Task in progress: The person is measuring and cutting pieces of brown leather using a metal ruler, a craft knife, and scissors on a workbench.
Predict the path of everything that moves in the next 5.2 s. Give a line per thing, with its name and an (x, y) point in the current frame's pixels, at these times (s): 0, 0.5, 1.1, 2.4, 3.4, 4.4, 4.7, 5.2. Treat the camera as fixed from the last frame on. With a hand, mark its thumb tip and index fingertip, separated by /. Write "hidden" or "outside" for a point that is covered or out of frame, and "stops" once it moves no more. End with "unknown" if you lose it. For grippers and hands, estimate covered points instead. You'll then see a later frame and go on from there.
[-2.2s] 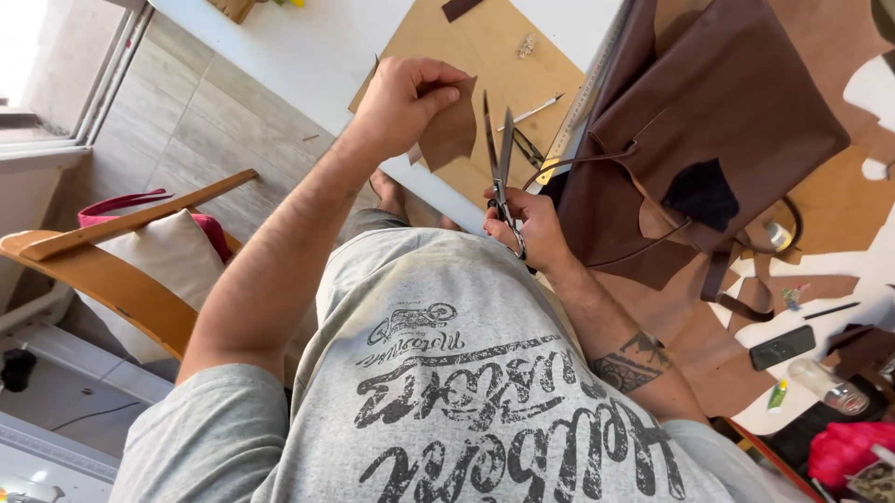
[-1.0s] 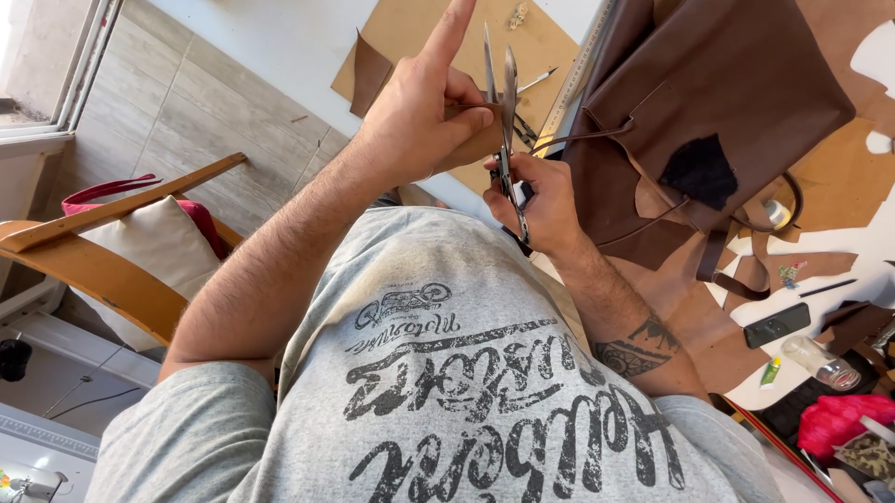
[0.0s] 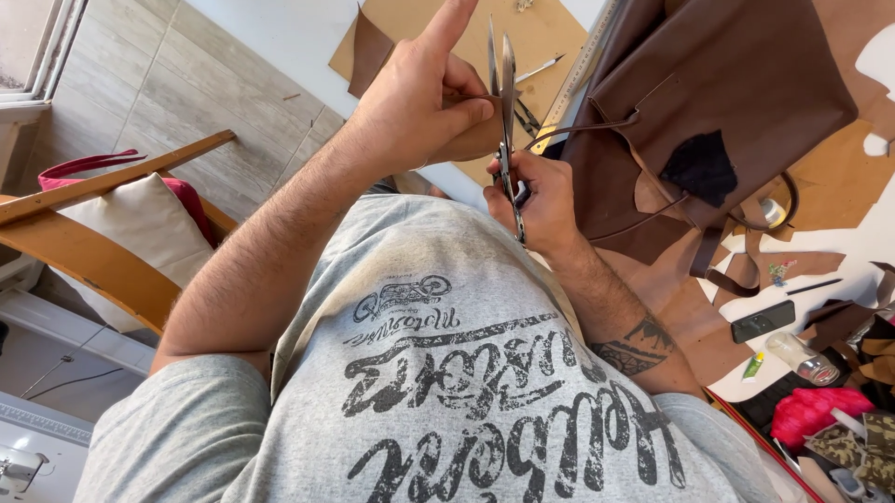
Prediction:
large metal scissors: (505, 144) (502, 141) (537, 127) (554, 99) (575, 93) (548, 100) (539, 101) (557, 102)
brown leather rectangle: (477, 131) (470, 127) (456, 132) (471, 110) (495, 124) (488, 93) stops
left hand: (478, 110)/outside (477, 106)/outside (475, 83)/outside (474, 127)/(468, 121) (493, 157)/(505, 109) (490, 119)/(493, 81) (483, 119)/(485, 61) (485, 114)/(487, 70)
right hand: (492, 188)/(492, 174) (492, 189)/(493, 182) (489, 176)/(499, 129) (536, 111)/(520, 122) (517, 122)/(544, 106) (503, 145)/(524, 121) (501, 146)/(518, 123) (502, 138)/(532, 114)

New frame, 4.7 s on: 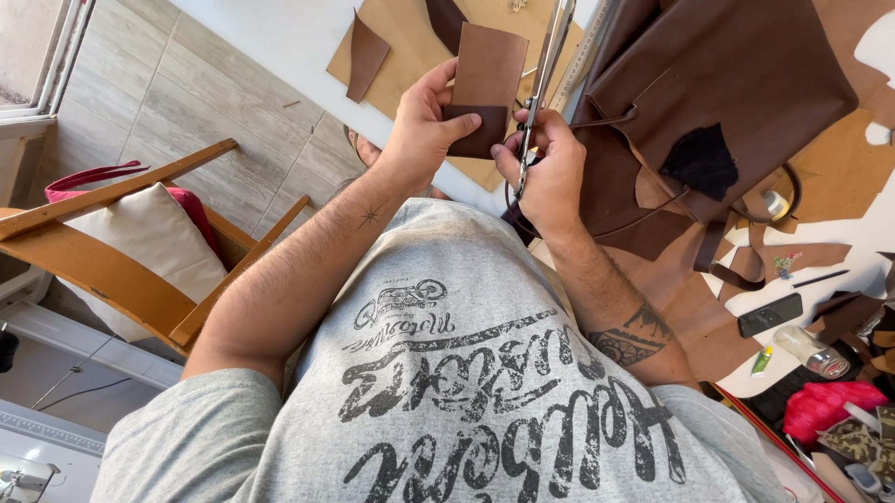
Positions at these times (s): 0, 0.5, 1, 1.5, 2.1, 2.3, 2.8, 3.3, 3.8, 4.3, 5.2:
large metal scissors: (534, 101) (552, 101) (562, 92) (580, 92) (596, 85) (599, 84) (599, 84) (604, 86) (603, 87) (596, 87) (563, 89)
brown leather rectangle: (484, 92) (484, 93) (490, 95) (498, 99) (503, 114) (503, 115) (500, 126) (502, 123) (499, 128) (497, 130) (476, 149)
left hand: (479, 120)/(480, 62) (481, 115)/(482, 71) (492, 134)/(478, 70) (499, 146)/(492, 83) (501, 150)/(501, 121) (499, 149)/(501, 121) (493, 156)/(496, 128) (492, 151)/(499, 120) (491, 158)/(496, 129) (492, 151)/(495, 132) (478, 117)/(476, 123)
right hand: (497, 146)/(514, 122) (499, 138)/(527, 113) (505, 127)/(532, 108) (518, 122)/(547, 106) (530, 110)/(561, 93) (529, 111)/(562, 92) (529, 112)/(560, 93) (531, 115)/(565, 94) (528, 117)/(566, 95) (525, 117)/(560, 95) (503, 127)/(531, 104)

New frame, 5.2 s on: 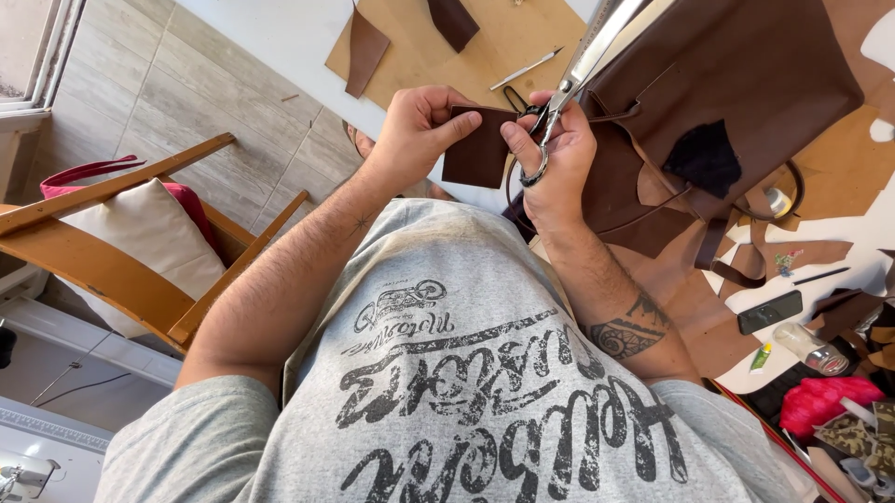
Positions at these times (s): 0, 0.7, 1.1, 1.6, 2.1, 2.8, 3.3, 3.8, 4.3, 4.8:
large metal scissors: (566, 87) (563, 87) (532, 111) (537, 112) (536, 105) (522, 115) (529, 109) (522, 103) (516, 104) (554, 94)
brown leather rectangle: (477, 147) (476, 149) (457, 128) (460, 123) (457, 121) (447, 139) (450, 128) (455, 116) (451, 114) (444, 115)
left hand: (479, 115)/(477, 121) (472, 116)/(479, 109) (443, 87)/(451, 85) (437, 90)/(443, 84) (434, 94)/(439, 69) (443, 93)/(448, 91) (443, 77)/(435, 86) (442, 57)/(432, 64) (435, 53)/(428, 62) (430, 53)/(422, 62)
right hand: (505, 125)/(533, 101) (500, 125)/(529, 103) (476, 164)/(503, 125) (481, 148)/(504, 131) (477, 143)/(505, 120) (470, 156)/(494, 128) (470, 148)/(499, 120) (458, 151)/(491, 123) (450, 153)/(484, 124) (487, 127)/(511, 113)

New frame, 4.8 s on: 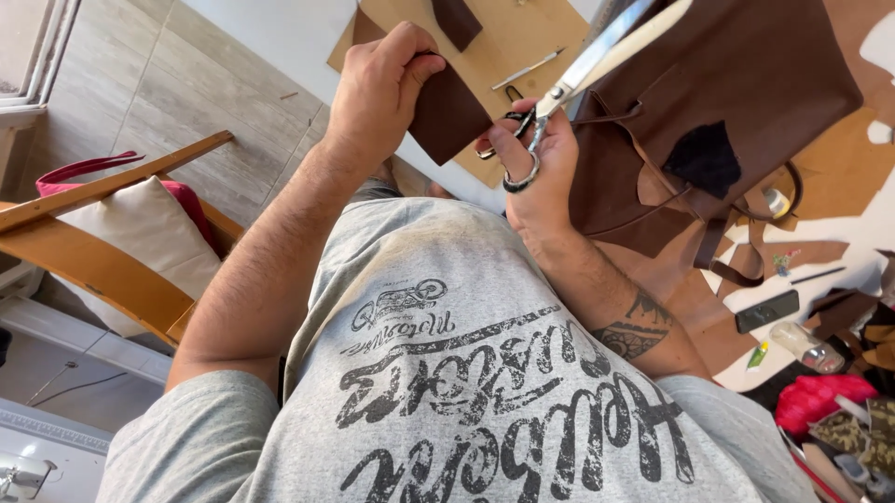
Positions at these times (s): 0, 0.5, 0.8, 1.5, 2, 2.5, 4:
large metal scissors: (558, 94) (550, 89) (560, 109) (541, 172) (531, 163) (529, 165) (549, 154)
brown leather rectangle: (447, 115) (451, 113) (428, 115) (438, 123) (456, 120) (457, 121) (480, 112)
left hand: (434, 51)/(426, 61) (439, 53)/(427, 61) (425, 54)/(415, 63) (467, 66)/(455, 72) (489, 65)/(485, 69) (492, 64)/(477, 65) (514, 43)/(492, 49)
right hand: (491, 127)/(515, 112) (481, 133)/(509, 111) (501, 152)/(523, 129) (558, 175)/(566, 142) (563, 166)/(558, 130) (569, 161)/(557, 132) (585, 157)/(587, 125)

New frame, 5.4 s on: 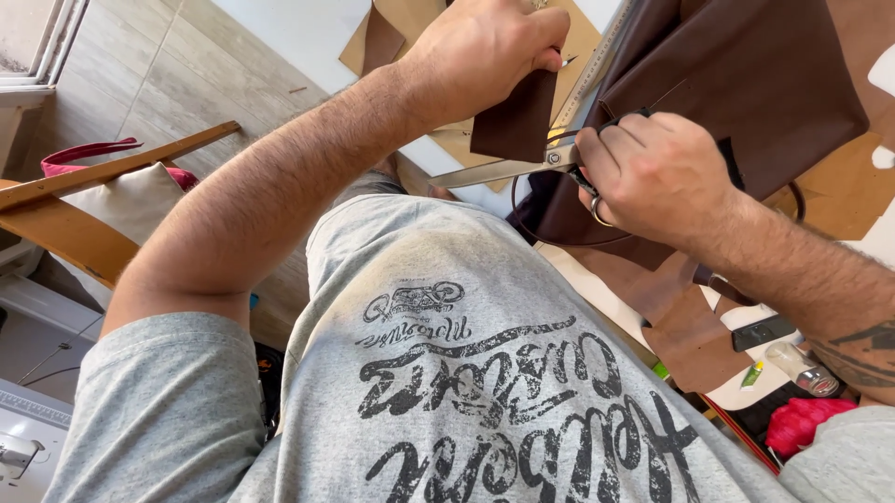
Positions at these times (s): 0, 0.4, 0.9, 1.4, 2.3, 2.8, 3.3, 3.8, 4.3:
large metal scissors: (552, 159) (562, 163) (566, 148) (542, 143) (514, 153) (509, 145) stops
brown leather rectangle: (513, 115) (510, 114) (512, 84) (468, 90) (422, 95) (428, 82) stops
left hand: (558, 52)/(533, 46) (552, 43)/(523, 45) (533, 1)/(512, 8) unknown
right hand: (582, 171)/(595, 141) (594, 172)/(604, 141) (585, 158)/(605, 148) (548, 179)/(557, 150) (503, 196)/(519, 161) (447, 135)/(460, 117) (454, 108)/(463, 99) (454, 104)/(461, 92) (456, 100)/(464, 90)

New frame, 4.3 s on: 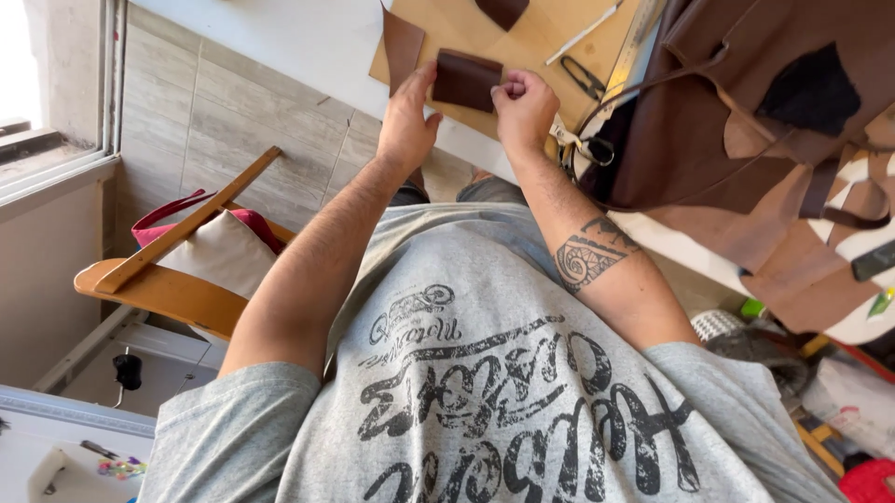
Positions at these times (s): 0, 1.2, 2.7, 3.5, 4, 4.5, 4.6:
brown leather rectangle: (466, 81) (548, 102) (513, 129) (567, 171) (561, 158) (543, 123) (549, 124)
brown leather rectangle: hidden (466, 83) (466, 83) (483, 90) (501, 128) (569, 123) (574, 121)
left hand: (436, 118)/(433, 63) (526, 114)/(519, 23) (511, 143)/(499, 75) (448, 98)/(451, 81) (474, 119)/(473, 104) (525, 100)/(547, 95) (528, 107)/(558, 75)
right hand: (496, 90)/(503, 76) (576, 122)/(588, 82) (525, 129)/(534, 124) (569, 172)/(577, 181) (563, 158)/(571, 157) (530, 134)/(535, 134) (533, 135)/(539, 133)

